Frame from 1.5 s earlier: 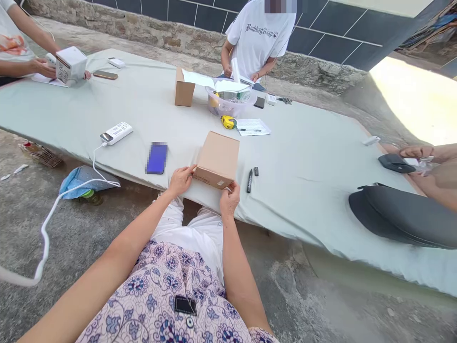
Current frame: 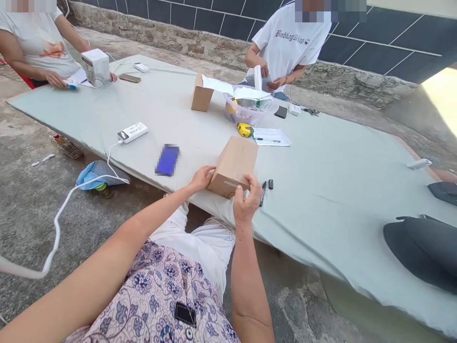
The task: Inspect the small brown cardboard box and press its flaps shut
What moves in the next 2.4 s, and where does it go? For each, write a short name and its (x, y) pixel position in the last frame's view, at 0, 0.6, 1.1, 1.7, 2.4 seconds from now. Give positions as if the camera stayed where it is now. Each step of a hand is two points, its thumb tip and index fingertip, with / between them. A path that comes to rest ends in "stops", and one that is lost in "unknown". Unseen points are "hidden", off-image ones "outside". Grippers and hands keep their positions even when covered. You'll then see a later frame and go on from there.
left hand: (212, 171)/(217, 167) (221, 158)/(225, 151) (219, 158)/(226, 152) (215, 158)/(225, 152) (197, 170)/(202, 162)
right hand: (239, 188)/(244, 176) (234, 185)/(236, 174) (222, 198)/(226, 191) (226, 195)/(231, 189) (243, 188)/(244, 179)

